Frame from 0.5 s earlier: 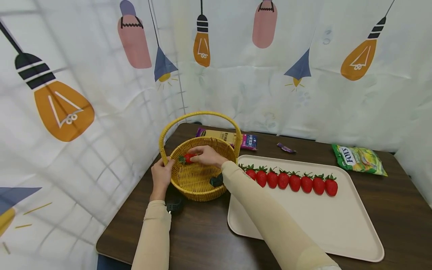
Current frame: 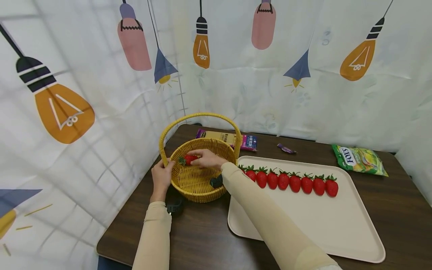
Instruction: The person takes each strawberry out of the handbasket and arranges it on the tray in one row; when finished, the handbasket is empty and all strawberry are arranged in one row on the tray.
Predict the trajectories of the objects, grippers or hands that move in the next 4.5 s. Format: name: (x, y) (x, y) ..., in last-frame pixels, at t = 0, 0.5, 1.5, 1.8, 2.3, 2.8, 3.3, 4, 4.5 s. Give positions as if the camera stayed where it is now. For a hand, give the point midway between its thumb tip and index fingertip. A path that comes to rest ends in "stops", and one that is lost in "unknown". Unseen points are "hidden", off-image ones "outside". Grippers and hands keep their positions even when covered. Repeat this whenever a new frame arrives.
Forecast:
red strawberry with green leaves: (189, 160) (188, 169) (184, 186) (186, 184) (194, 173) (202, 177) (217, 174) (246, 173) (276, 178)
right hand: (181, 159) (177, 167) (173, 189) (174, 184) (181, 173) (191, 176) (206, 171) (238, 170) (269, 174)

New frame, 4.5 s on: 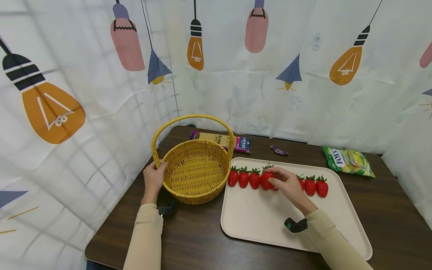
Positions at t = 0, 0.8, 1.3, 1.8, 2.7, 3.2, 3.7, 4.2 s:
red strawberry with green leaves: (268, 179) (318, 182) (339, 188) (347, 190) (337, 189) (337, 192) (335, 190) (335, 189)
right hand: (262, 175) (314, 175) (337, 180) (348, 185) (334, 186) stops

